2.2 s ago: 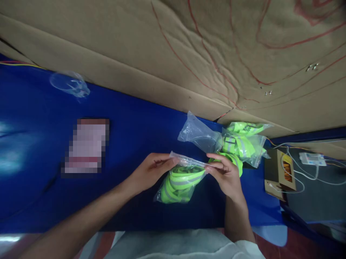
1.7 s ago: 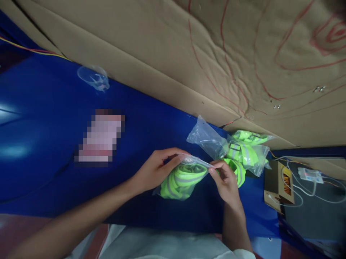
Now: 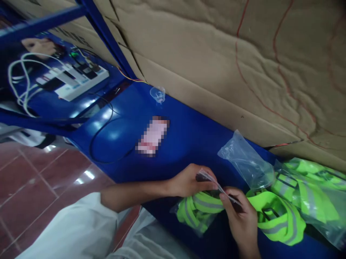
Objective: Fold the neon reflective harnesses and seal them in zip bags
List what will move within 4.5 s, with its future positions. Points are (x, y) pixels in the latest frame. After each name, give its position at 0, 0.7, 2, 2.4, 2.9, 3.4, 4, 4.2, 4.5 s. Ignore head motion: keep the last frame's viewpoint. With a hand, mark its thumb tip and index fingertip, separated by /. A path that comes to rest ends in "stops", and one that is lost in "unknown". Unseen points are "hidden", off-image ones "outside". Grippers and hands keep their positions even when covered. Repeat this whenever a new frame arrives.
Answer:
zip bag with folded neon harness: (200, 206) (203, 204) (201, 150) (198, 136) stops
neon reflective harness with black buckle: (277, 216) (277, 216) (277, 216) (291, 223) (270, 215) (269, 216) (265, 219) (269, 221) (269, 222)
left hand: (221, 189)/(217, 186) (220, 179)/(219, 185) (207, 144)/(204, 132) unknown
right hand: (221, 197)/(222, 196) (224, 191)/(223, 195) (235, 192)/(230, 181) (279, 244)/(278, 225) (276, 229)/(289, 218) (274, 227)/(273, 215) (267, 232)/(288, 213) (267, 233)/(289, 212) (274, 237)/(279, 220)

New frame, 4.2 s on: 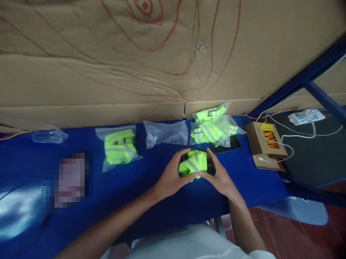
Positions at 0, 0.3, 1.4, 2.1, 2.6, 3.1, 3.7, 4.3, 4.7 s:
neon reflective harness with black buckle: (194, 165) (192, 166) (194, 166) (187, 183) (188, 179) (189, 171) (192, 165) (161, 197) (139, 184)
left hand: (197, 173)/(190, 151) (188, 174)/(190, 157) (187, 157)/(185, 147) (172, 164)/(172, 154) (163, 181)/(164, 169) (161, 162)/(159, 151) (153, 162)/(155, 155) (135, 202)/(135, 162) (49, 161)/(15, 133)
right hand: (199, 172)/(207, 149) (202, 171)/(200, 159) (195, 183)/(188, 167) (198, 198)/(189, 188) (211, 192)/(206, 181) (207, 195)/(196, 192) (176, 175)/(163, 169) (145, 182)/(146, 122) (165, 162)/(163, 147)

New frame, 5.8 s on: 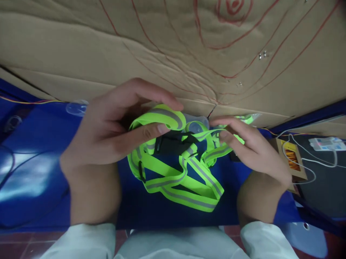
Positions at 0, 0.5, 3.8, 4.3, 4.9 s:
neon reflective harness with black buckle: (176, 158) (175, 154) (197, 186) (186, 184) (196, 210)
left hand: (171, 132)/(174, 107) (164, 113)/(161, 92) (133, 202)/(122, 181) (187, 227)/(186, 187) (192, 250)/(205, 241)
right hand: (219, 137)/(209, 127) (202, 144)/(189, 119) (273, 196)/(282, 192) (183, 217)/(189, 189) outside/(203, 235)

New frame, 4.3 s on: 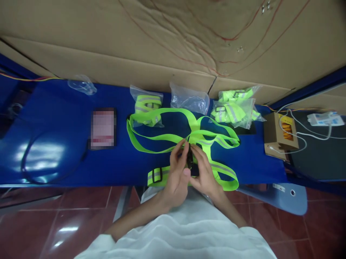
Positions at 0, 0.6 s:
neon reflective harness with black buckle: (187, 144) (195, 160)
left hand: (188, 171)/(187, 144) (192, 184)/(202, 177)
right hand: (184, 172)/(190, 149) (210, 192)/(200, 173)

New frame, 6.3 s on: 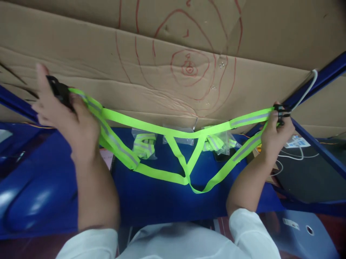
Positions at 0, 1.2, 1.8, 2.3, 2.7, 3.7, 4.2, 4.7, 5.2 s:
neon reflective harness with black buckle: (181, 150) (176, 156) (177, 151) (177, 151) (182, 152) (185, 165) stops
left hand: (86, 101)/(37, 66) (179, 128)/(176, 103) (182, 139)/(178, 104) (175, 117)/(181, 118) (189, 131)/(191, 125) (193, 150)/(197, 147) (187, 144)/(186, 125) (187, 125)/(190, 123) (187, 128)/(190, 122)
right hand: (275, 112)/(276, 102) (182, 128)/(182, 109) (191, 126)/(194, 107) (185, 122)/(183, 125) (196, 116)/(195, 117) (199, 113)/(197, 119) (204, 117)/(206, 129) (201, 118)/(197, 122) (183, 121)/(180, 125)

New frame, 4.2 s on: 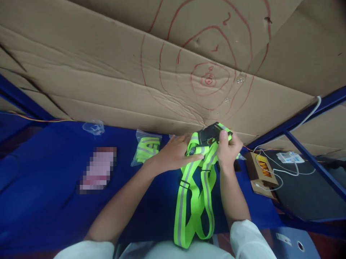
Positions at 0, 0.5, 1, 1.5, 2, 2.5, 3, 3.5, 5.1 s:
neon reflective harness with black buckle: (197, 180) (196, 177) (197, 178) (197, 182) (201, 177) (201, 176) (194, 173) (197, 174) (200, 175)
left hand: (202, 156)/(199, 136) (205, 138)/(206, 135) (204, 140)/(203, 132) (202, 153)/(201, 143) (209, 160)/(210, 153) (209, 150)/(207, 132) (196, 129)/(196, 136) (203, 135)/(198, 128) (198, 150)/(195, 142)
right hand: (222, 131)/(221, 142) (221, 132)/(213, 134) (199, 132)/(194, 135) (209, 143)/(200, 134) (214, 135)/(212, 130) (222, 128)/(222, 127) (209, 132)/(209, 118) (205, 134)/(211, 115) (203, 132)/(200, 139)

